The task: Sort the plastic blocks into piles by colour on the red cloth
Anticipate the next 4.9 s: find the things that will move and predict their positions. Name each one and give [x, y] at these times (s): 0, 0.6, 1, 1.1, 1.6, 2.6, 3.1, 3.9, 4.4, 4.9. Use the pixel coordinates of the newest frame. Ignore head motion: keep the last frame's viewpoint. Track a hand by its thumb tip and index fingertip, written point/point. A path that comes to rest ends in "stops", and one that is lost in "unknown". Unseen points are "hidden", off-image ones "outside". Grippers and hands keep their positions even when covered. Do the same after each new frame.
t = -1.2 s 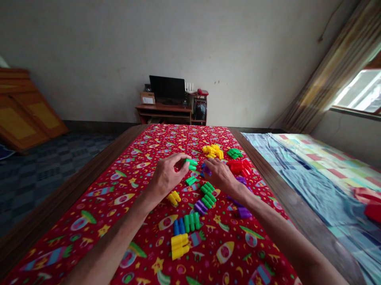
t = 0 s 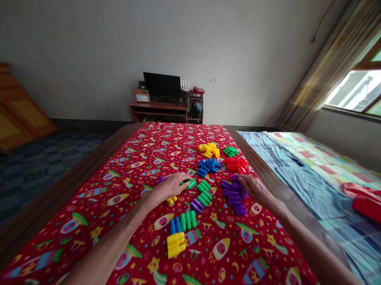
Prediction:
purple plastic block: [162, 180] [162, 180] [162, 180] [162, 180] [162, 180] [162, 180] [162, 180] [162, 180] [162, 180] [183, 177]
purple plastic block: [197, 207] [197, 207] [200, 193] [201, 188] [226, 185] hidden hidden hidden hidden hidden
purple plastic block: [240, 210] [240, 210] [240, 210] [240, 210] [240, 210] [240, 215] [242, 191] hidden hidden hidden
pair of yellow plastic blocks: [176, 245] [176, 245] [176, 245] [176, 245] [176, 245] [176, 245] [176, 245] [179, 238] [167, 208] [167, 208]
green plastic block: [191, 184] [191, 186] [183, 189] [183, 189] [183, 189] [183, 189] [183, 189] [183, 189] [183, 189] hidden
green plastic block: [204, 187] [204, 187] [204, 187] [204, 187] [204, 187] [204, 187] [204, 187] [204, 187] [199, 189] [190, 193]
pair of green plastic blocks: [188, 220] [188, 220] [188, 220] [188, 220] [188, 220] [188, 220] [188, 220] [186, 215] [184, 196] hidden
left hand: [189, 183]/[192, 182] [190, 187]/[190, 186] [183, 182]/[182, 185] [182, 181]/[183, 184] [182, 183]/[184, 183] [182, 183]/[184, 183] [182, 184]/[184, 184] [180, 249]/[194, 237] [161, 179]/[163, 173] [184, 181]/[181, 170]
right hand: [242, 182]/[236, 177] [224, 185]/[219, 185] [194, 210]/[185, 208] [202, 195]/[195, 188] [222, 181]/[221, 183] [243, 219]/[244, 216] [241, 192]/[244, 192] [194, 216]/[193, 217] [199, 207]/[191, 195] [188, 191]/[182, 179]

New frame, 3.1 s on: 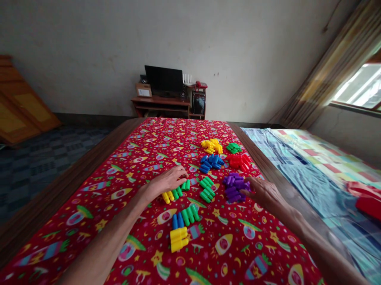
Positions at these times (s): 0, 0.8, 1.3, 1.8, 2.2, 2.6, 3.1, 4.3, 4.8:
purple plastic block: [165, 176] [165, 176] [165, 176] [186, 173] [236, 174] hidden hidden hidden hidden
pair of yellow plastic blocks: [179, 239] [182, 232] [169, 201] stops
green plastic block: [207, 184] [207, 184] [202, 185] [193, 189] hidden hidden hidden hidden hidden
pair of green plastic blocks: [190, 215] [188, 211] [186, 192] hidden hidden hidden hidden hidden hidden
left hand: [185, 179]/[186, 180] [183, 243]/[196, 232] [163, 174]/[166, 168] [187, 177]/[183, 165] [189, 189]/[190, 181] [178, 195]/[184, 187] [184, 179]/[184, 172] [189, 174]/[189, 162] [185, 172]/[184, 174]
right hand: [244, 189]/[247, 189] [197, 212]/[196, 212] [201, 203]/[194, 191] [190, 187]/[185, 175] [234, 170]/[230, 171] [239, 178]/[234, 178] [188, 202]/[184, 196] [207, 156]/[203, 157] [236, 135]/[234, 138]

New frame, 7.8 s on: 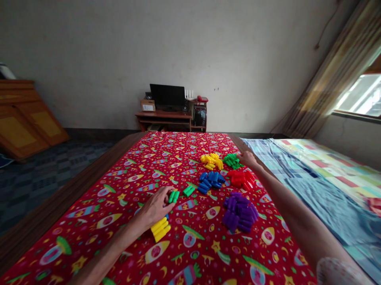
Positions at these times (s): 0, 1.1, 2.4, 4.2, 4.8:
blue plastic block: [167, 217] [167, 217] [165, 217] [206, 177] hidden
pair of yellow plastic blocks: [160, 229] [160, 229] [160, 227] hidden [176, 212]
left hand: [171, 203]/[173, 193] [185, 193]/[185, 185] [158, 234]/[169, 212] unknown
right hand: [236, 155]/[239, 161] [238, 161]/[237, 162] [235, 155]/[236, 157] [207, 177]/[208, 180] [187, 207]/[181, 208]

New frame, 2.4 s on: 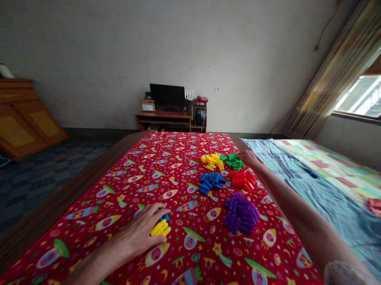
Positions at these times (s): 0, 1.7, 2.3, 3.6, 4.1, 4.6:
blue plastic block: [165, 219] [208, 177] hidden hidden hidden hidden
yellow plastic block: hidden [141, 226] [141, 226] [173, 201] [209, 159] hidden
pair of yellow plastic blocks: [160, 229] hidden [178, 213] hidden hidden hidden
right hand: [236, 156]/[237, 158] [208, 178]/[209, 181] [188, 208]/[181, 210] [193, 183]/[188, 183] [206, 163]/[206, 163] unknown

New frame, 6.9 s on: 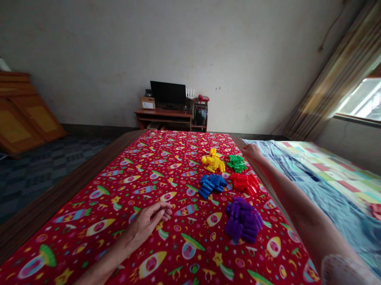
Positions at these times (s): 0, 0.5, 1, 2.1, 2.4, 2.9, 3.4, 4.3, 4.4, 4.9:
right hand: [243, 151]/[242, 154] [235, 149]/[234, 155] unknown

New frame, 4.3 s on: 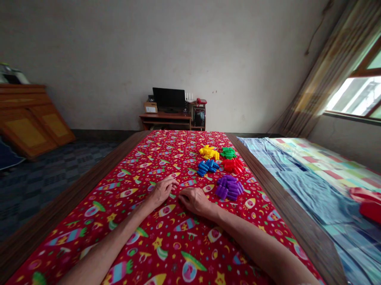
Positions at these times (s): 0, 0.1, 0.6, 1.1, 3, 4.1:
pile of purple blocks: [229, 188] [229, 188] [229, 188] [229, 188] [229, 188] [187, 177]
pile of red blocks: [233, 165] [233, 165] [233, 165] [233, 165] [233, 165] [187, 164]
pile of green blocks: [229, 153] [229, 153] [229, 153] [229, 153] [229, 153] [171, 156]
pile of yellow blocks: [209, 153] [209, 153] [209, 153] [209, 153] [209, 153] [160, 169]
left hand: [172, 185]/[178, 187] [172, 185]/[178, 187] [172, 185]/[178, 187] [172, 184]/[178, 187] [218, 206]/[224, 190] [186, 181]/[191, 174]
right hand: [180, 199]/[181, 202] [180, 199]/[181, 202] [180, 199]/[180, 202] [180, 199]/[181, 201] [236, 140]/[229, 144] [169, 144]/[165, 150]

